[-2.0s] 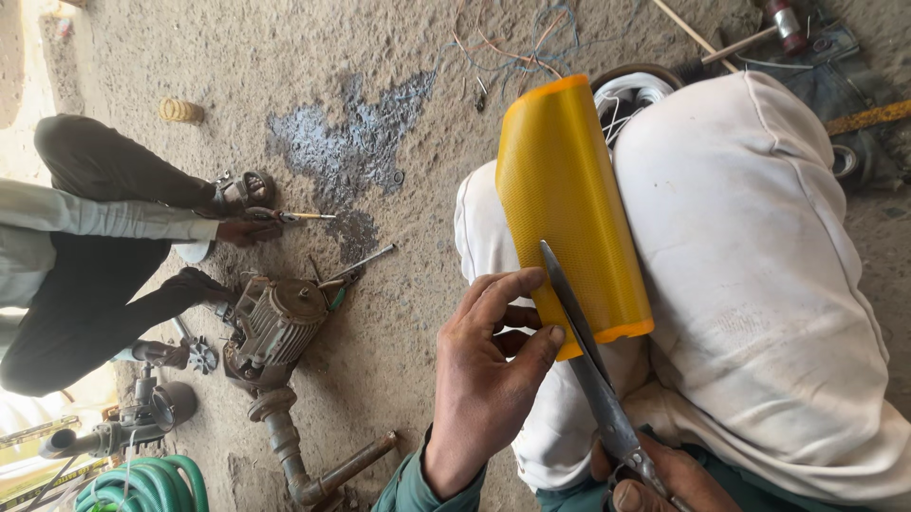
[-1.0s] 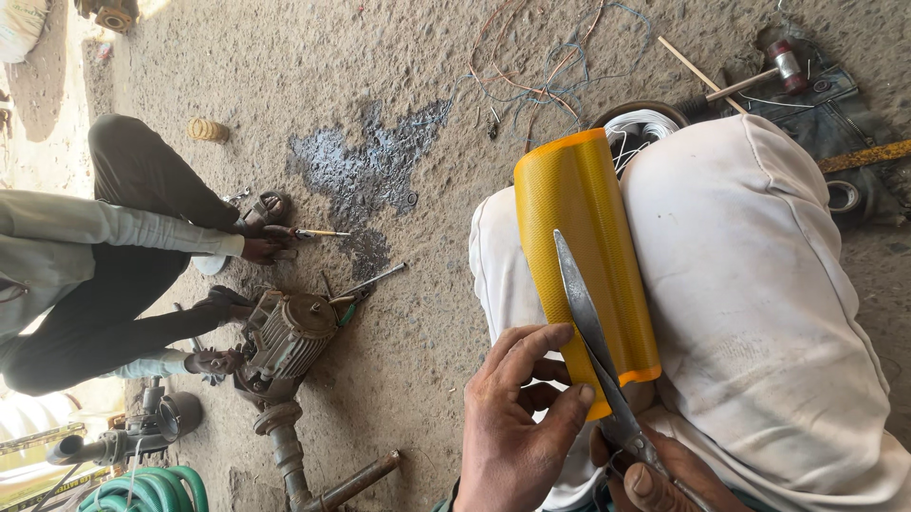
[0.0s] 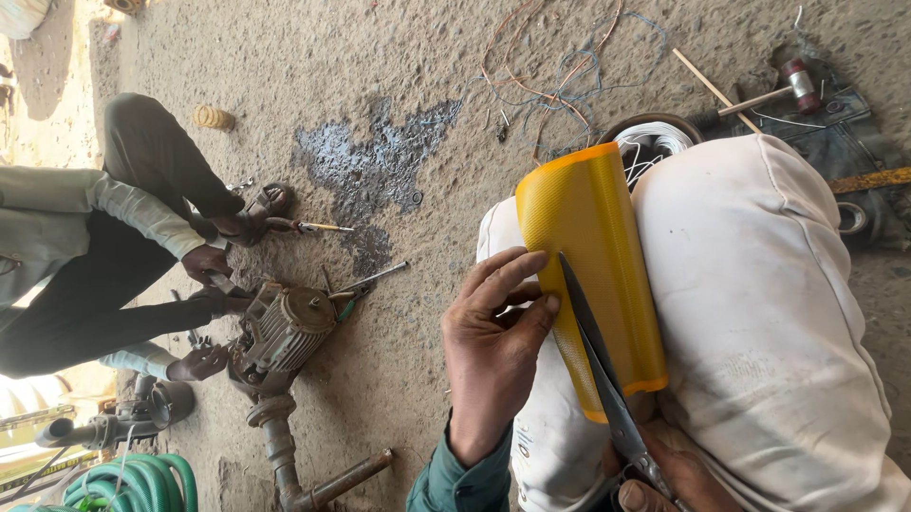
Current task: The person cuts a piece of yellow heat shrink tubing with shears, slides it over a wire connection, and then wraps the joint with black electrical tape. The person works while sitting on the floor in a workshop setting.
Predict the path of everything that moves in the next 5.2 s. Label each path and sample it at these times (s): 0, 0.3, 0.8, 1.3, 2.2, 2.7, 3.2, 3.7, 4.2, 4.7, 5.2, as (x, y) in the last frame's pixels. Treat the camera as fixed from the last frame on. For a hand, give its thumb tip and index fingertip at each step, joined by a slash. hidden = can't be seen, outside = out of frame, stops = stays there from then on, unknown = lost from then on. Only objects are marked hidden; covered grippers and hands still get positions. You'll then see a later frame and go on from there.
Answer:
large metal shears: (621, 424) (613, 404) (608, 408) (611, 407) (637, 354) (631, 319) (646, 263) (893, 188) (876, 204) (783, 229) (751, 244)
wide curled yellow sheet: (592, 277) (590, 279) (593, 284) (595, 284) (606, 279) (619, 281) stops
yellow-backed black tape strip: hidden hidden hidden hidden hidden hidden (559, 285) (723, 311) (649, 256) (622, 284) (609, 266)
left hand: (556, 305)/(545, 258) (552, 310)/(542, 261) (550, 317)/(542, 268) (556, 322)/(546, 273) (561, 329)/(552, 275) (563, 333)/(558, 282) (563, 347)/(564, 297) (628, 338)/(650, 321) (677, 352)/(667, 327) (659, 346)/(632, 331) (615, 326)/(620, 301)
right hand: (624, 462)/(591, 429) (625, 454)/(586, 408) (616, 455)/(580, 395) (617, 440)/(588, 387) (647, 396)/(614, 366) (632, 358)/(607, 341) (634, 320)/(614, 303) (769, 313)/(759, 218) (748, 299)/(759, 228) (690, 313)/(695, 250) (681, 329)/(673, 275)

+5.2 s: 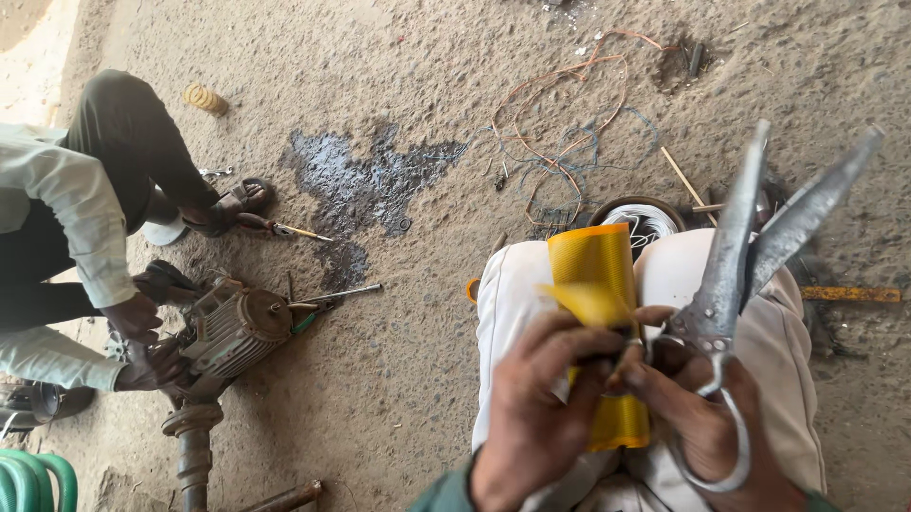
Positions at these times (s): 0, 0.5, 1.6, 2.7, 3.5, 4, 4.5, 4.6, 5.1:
large metal shears: (709, 316) (717, 443) (663, 449) (886, 440) hidden hidden (764, 334) hidden hidden
wide curled yellow sheet: (598, 327) (598, 327) (598, 327) (598, 327) (583, 314) (541, 321) (826, 223) (796, 263) (753, 282)
yellow-backed black tape strip: (598, 313) (557, 276) (611, 391) hidden hidden hidden hidden (576, 261) (598, 280)
narrow yellow strip: hidden hidden hidden (614, 384) (604, 361) (570, 343) (822, 265) (790, 299) (699, 255)
left hand: (607, 364)/(619, 341) (550, 330)/(541, 288) (599, 386)/(575, 329) (569, 389)/(566, 366) (589, 435)/(592, 396) (548, 421)/(557, 386) (625, 230)/(637, 233) (590, 197)/(625, 216) (588, 224)/(626, 231)
right hand: (643, 379)/(640, 331) (740, 484)/(716, 460) outside/(651, 461) (847, 498)/(857, 480) (612, 277)/(605, 212) (557, 377)/(566, 337) (842, 246)/(840, 233) (798, 281)/(797, 283) (645, 316)/(656, 286)

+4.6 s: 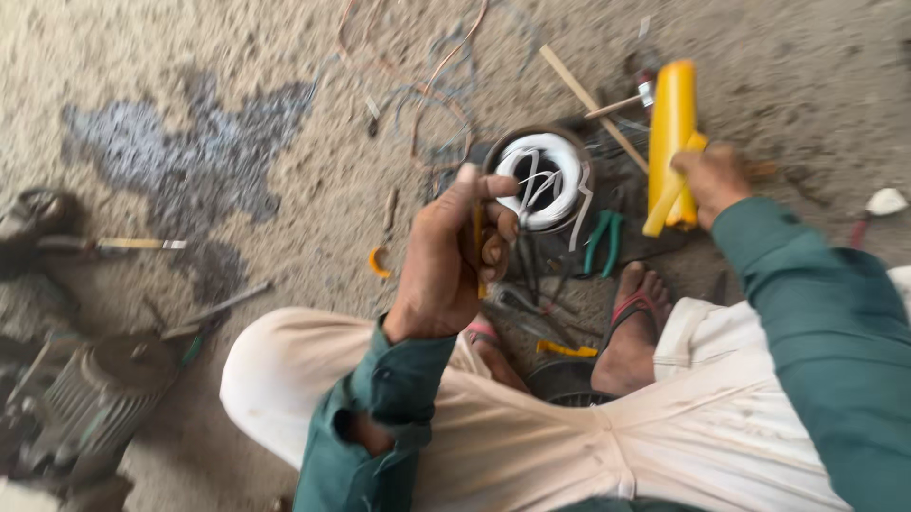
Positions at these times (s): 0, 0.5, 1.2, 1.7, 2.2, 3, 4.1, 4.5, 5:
wide curled yellow sheet: (673, 142) (649, 182) stops
yellow-backed black tape strip: (480, 249) (506, 249) (554, 230) (571, 255) (599, 254) (632, 220) (686, 183) (589, 256) (574, 264)
narrow yellow strip: (675, 185) (663, 223) stops
black cable joined to white wire: (572, 256) hidden hidden hidden hidden (584, 263) (582, 229) (564, 224) (564, 230)
left hand: (478, 159)/(526, 171) (478, 181)/(525, 178) (557, 265)/(527, 232) (562, 262)/(553, 249) (577, 253)/(569, 232) (581, 314)/(552, 246) (543, 250)/(548, 244) (538, 241)/(538, 232) (533, 256)/(538, 222)
right hand: (677, 162)/(675, 162) (566, 277)/(571, 240) (603, 247)/(586, 238) (591, 255)/(576, 250) (578, 268)/(563, 235) (638, 176)/(630, 186) (709, 153)/(698, 164) (593, 241)/(576, 253) (571, 256)/(556, 254)

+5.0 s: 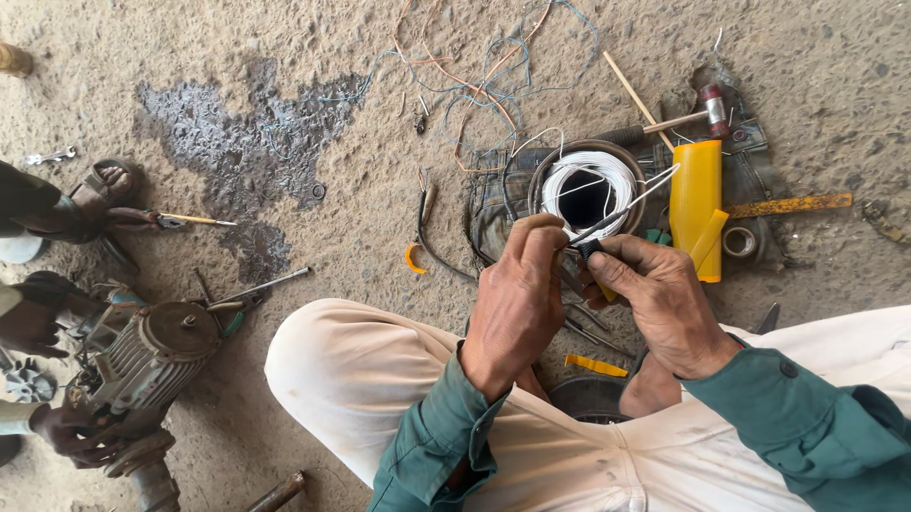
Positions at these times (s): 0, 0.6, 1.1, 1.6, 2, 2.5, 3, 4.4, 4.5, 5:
yellow-backed black tape strip: (598, 270) (658, 243) (667, 227) (579, 268) (575, 270) (621, 298) (640, 339) (573, 250) (572, 251) (565, 282)
black cable joined to white wire: (589, 236) (597, 246) (602, 242) (591, 246) (591, 246) (616, 247) (632, 269) (582, 270) (582, 271) (577, 258)
left hand: (553, 260)/(561, 228) (574, 265)/(567, 260) (569, 265)/(570, 251) (556, 259)/(566, 230) (561, 264)/(575, 241) (585, 277)/(591, 252) (598, 303)/(610, 269) (551, 276)/(556, 284) (552, 275)/(554, 284) (556, 271)/(547, 264)
right hand: (595, 262)/(580, 258) (671, 215)/(655, 216) (689, 207)/(666, 206) (592, 264)/(579, 258) (587, 267)/(576, 257) (612, 286)/(601, 293) (648, 335)/(625, 340) (567, 293)/(556, 263) (566, 297)/(556, 265) (573, 278)/(568, 263)

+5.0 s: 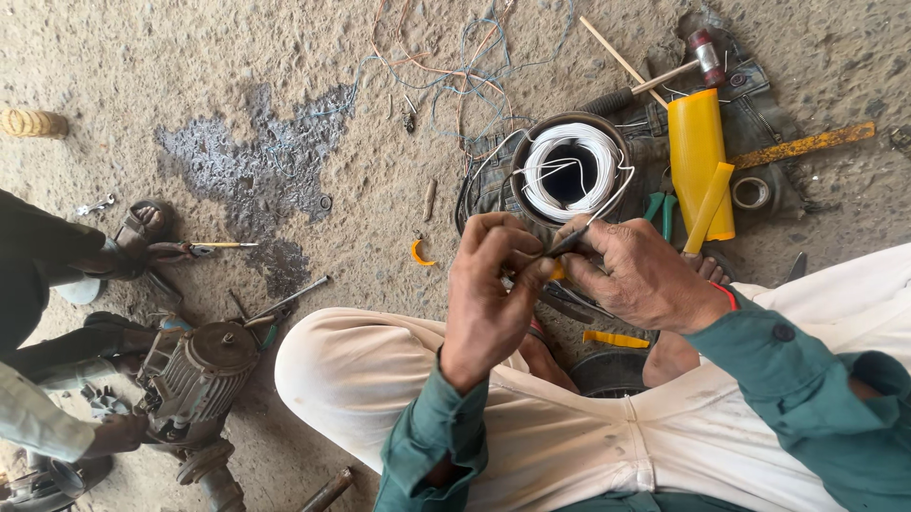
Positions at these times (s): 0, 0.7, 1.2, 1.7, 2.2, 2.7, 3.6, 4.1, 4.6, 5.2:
yellow-backed black tape strip: (557, 269) (568, 301) (591, 285) (554, 279) (562, 285) (563, 317) (554, 277) (567, 317) (549, 274) (590, 277)
black cable joined to white wire: (565, 243) (552, 246) (601, 263) (560, 274) (565, 266) (560, 281) (562, 276) (567, 284) (559, 273) (572, 267)
left hand: (543, 259)/(533, 254) (515, 264)/(524, 258) (552, 308)/(562, 284) (541, 275)/(551, 288) (539, 267)/(537, 256) (526, 272)/(541, 259) (542, 268)/(537, 272) (537, 266)/(535, 258) (536, 267)/(542, 288) (558, 271)/(551, 265)
right hand: (566, 263)/(560, 248) (577, 295)/(569, 284) (604, 283)/(584, 298) (576, 299)/(552, 257) (572, 286)/(564, 272) (579, 319)/(571, 336) (566, 283)/(545, 260) (570, 329)/(580, 360) (593, 272)/(571, 270) (572, 286)/(567, 280)

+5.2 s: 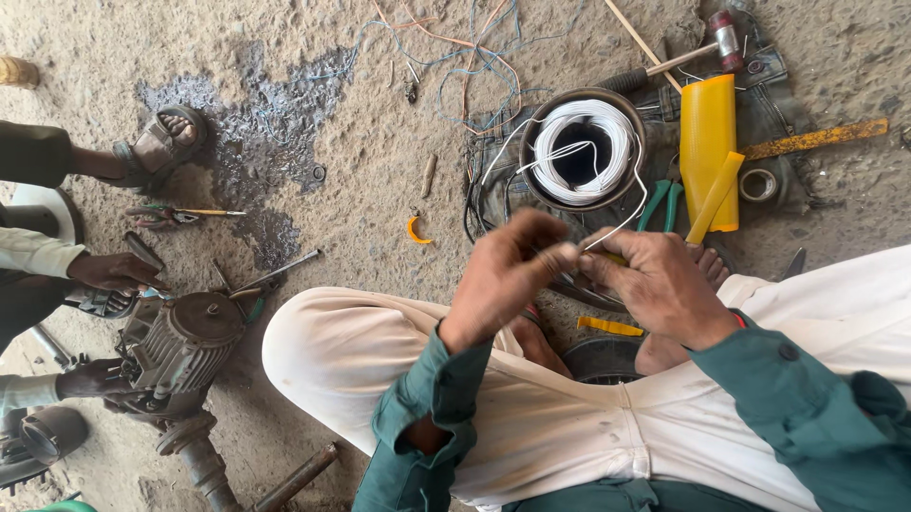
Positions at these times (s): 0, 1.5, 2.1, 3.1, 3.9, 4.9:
yellow-backed black tape strip: (605, 259) (567, 271) (587, 301) (555, 282) (584, 263) (575, 296)
black cable joined to white wire: (587, 247) (571, 255) (570, 247) (564, 261) (568, 269) (569, 256)
left hand: (572, 252)/(564, 245) (561, 246)/(561, 265) (559, 239)/(547, 246) (555, 248)/(551, 267) (552, 271)/(556, 258) (560, 248)/(551, 252)
right hand: (584, 268)/(579, 261) (581, 282)/(562, 225) (595, 290)/(582, 303) (569, 274)/(559, 239) (609, 256)/(578, 258) (581, 274)/(571, 278)

